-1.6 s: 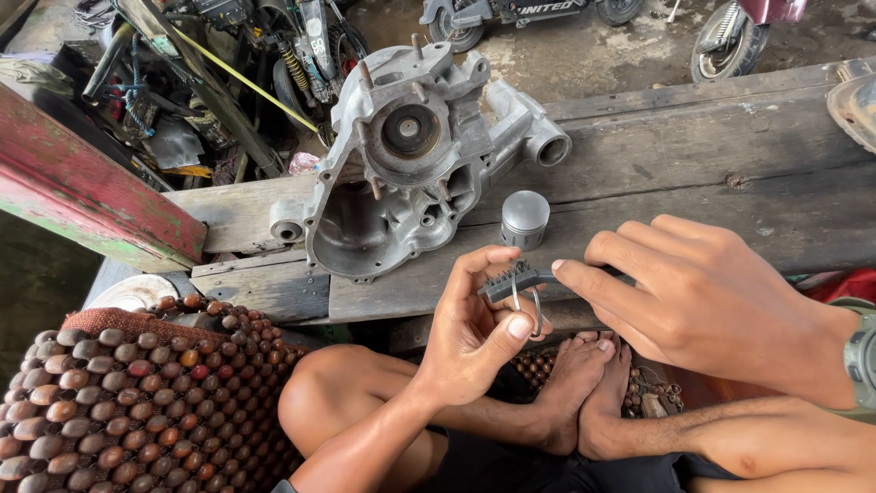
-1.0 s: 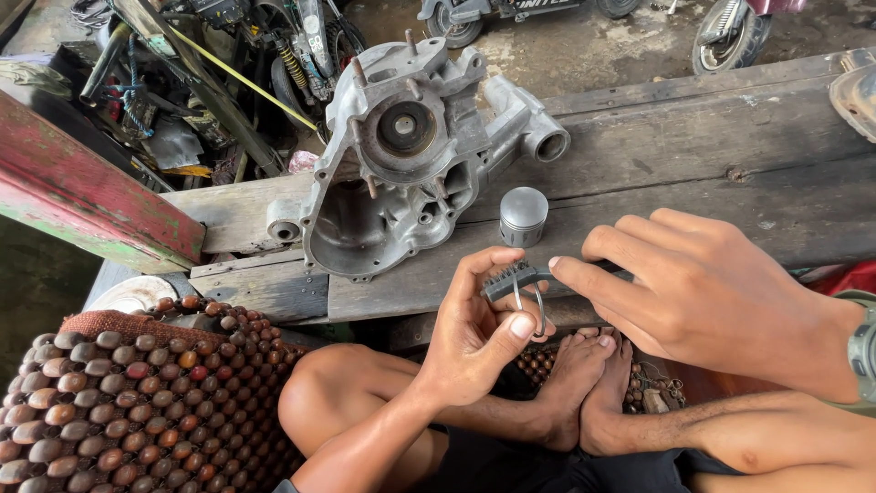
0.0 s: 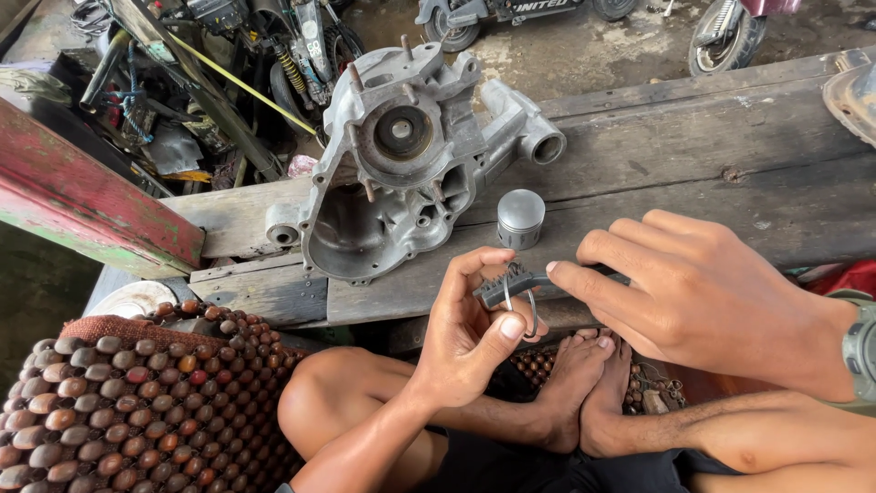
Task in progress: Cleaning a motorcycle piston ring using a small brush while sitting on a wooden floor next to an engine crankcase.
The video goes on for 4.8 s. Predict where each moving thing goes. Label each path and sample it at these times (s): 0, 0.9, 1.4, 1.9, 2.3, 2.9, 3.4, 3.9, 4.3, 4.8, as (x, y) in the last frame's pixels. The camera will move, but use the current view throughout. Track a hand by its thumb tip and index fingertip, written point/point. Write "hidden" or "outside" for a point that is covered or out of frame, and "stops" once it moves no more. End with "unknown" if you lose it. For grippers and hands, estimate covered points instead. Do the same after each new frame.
left hand: (521, 318)/(510, 251) (526, 325)/(511, 252) (521, 321)/(502, 248) (529, 330)/(513, 252) (525, 327)/(507, 251) (529, 333)/(511, 255) stops

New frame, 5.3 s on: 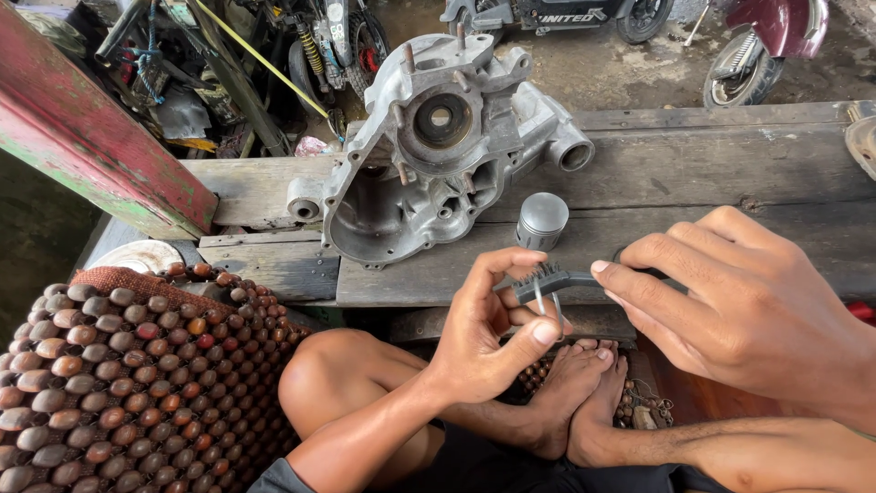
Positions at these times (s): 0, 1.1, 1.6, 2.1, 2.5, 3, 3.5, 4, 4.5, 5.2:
small dark gray brush: (605, 278) (594, 287) (602, 275) (602, 277) (596, 285) (600, 278) (604, 274) (613, 273) (600, 294) (632, 262)
left hand: (552, 330)/(537, 257) (562, 337)/(548, 265) (554, 331)/(537, 258) (559, 334)/(541, 259) (562, 340)/(544, 263) (557, 337)/(539, 259) (565, 347)/(549, 264) (560, 346)/(546, 262) (560, 340)/(540, 259) (557, 340)/(535, 257)
right hand: (633, 293)/(607, 271) (624, 304)/(596, 280) (629, 288)/(606, 269) (630, 296)/(605, 273) (623, 302)/(597, 280) (624, 292)/(601, 271) (623, 285)/(609, 264) (626, 281)/(615, 259) (612, 296)/(601, 282) (641, 268)/(637, 248)

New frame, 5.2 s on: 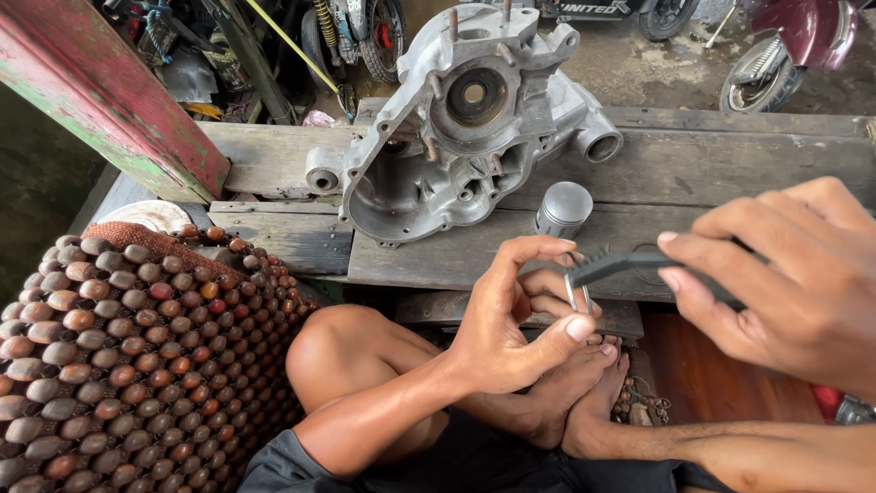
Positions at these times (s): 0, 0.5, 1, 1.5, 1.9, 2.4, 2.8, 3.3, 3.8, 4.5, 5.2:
small dark gray brush: (667, 257) (648, 272) (663, 256) (649, 271) (654, 262) (661, 266) (652, 270) (668, 254) (656, 265) (665, 254) (661, 264)
right hand: (674, 264)/(673, 244) (659, 280)/(651, 261) (671, 265)/(670, 242) (658, 276)/(651, 261) (664, 266)/(659, 250) (667, 274)/(665, 257) (661, 270)/(657, 259) (678, 260)/(675, 242) (664, 268)/(660, 254) (676, 259)/(673, 241) (670, 270)/(665, 252)

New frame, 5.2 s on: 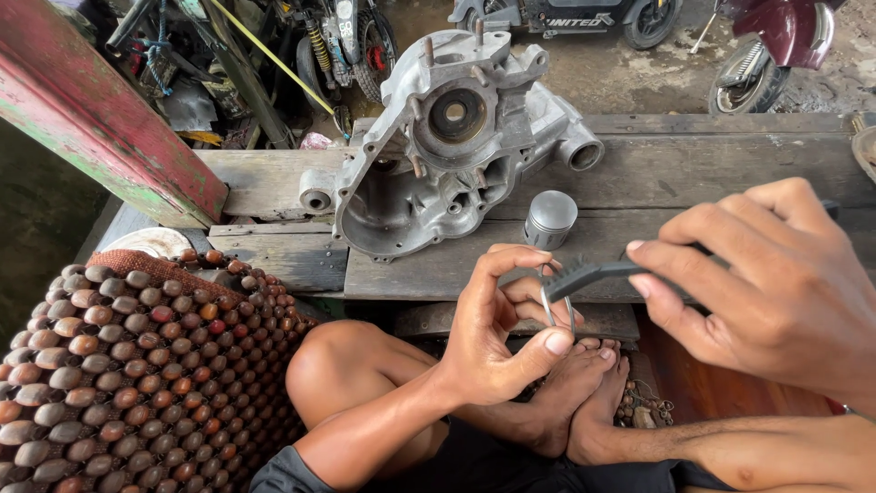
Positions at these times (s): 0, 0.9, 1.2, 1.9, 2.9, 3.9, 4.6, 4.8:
small dark gray brush: (638, 266) (634, 261) (633, 268) (625, 273) (626, 270) (621, 282) (628, 272) (626, 272)
left hand: (566, 337)/(545, 254) (567, 334)/(544, 252) (568, 334)/(545, 250) (568, 333)/(555, 253) (572, 335)/(560, 253) (576, 337)/(562, 255) stops
right hand: (647, 271)/(641, 254) (644, 266)/(639, 246) (644, 268)/(635, 250) (639, 278)/(630, 259) (639, 273)/(630, 255) (638, 282)/(623, 265) (642, 274)/(632, 258) (639, 275)/(630, 256)

